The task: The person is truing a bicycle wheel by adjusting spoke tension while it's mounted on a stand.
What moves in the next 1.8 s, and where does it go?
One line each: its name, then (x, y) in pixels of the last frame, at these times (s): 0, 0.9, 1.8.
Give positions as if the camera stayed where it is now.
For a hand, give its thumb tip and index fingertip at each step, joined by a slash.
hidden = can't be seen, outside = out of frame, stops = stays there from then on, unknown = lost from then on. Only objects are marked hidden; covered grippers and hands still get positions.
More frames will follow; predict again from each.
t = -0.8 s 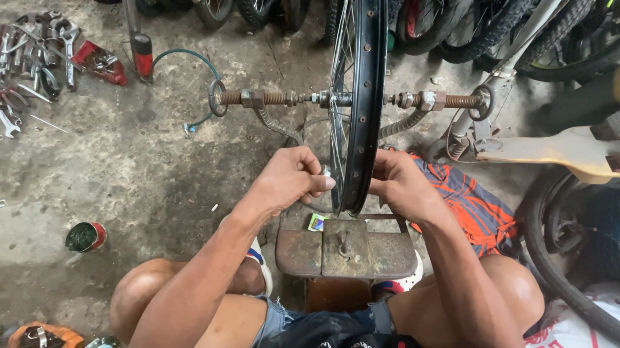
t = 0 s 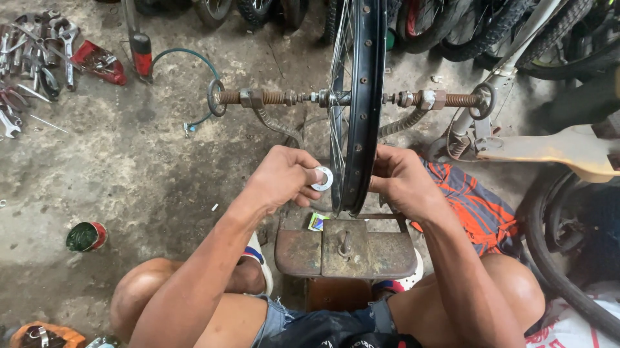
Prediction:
round silver spoke wrench: (323, 179) (337, 190) (337, 188)
left hand: (321, 173)/(323, 177) (337, 191)/(333, 190) (336, 193)/(335, 191)
right hand: (356, 182)/(349, 165) (352, 180)/(348, 170) (353, 194)/(348, 173)

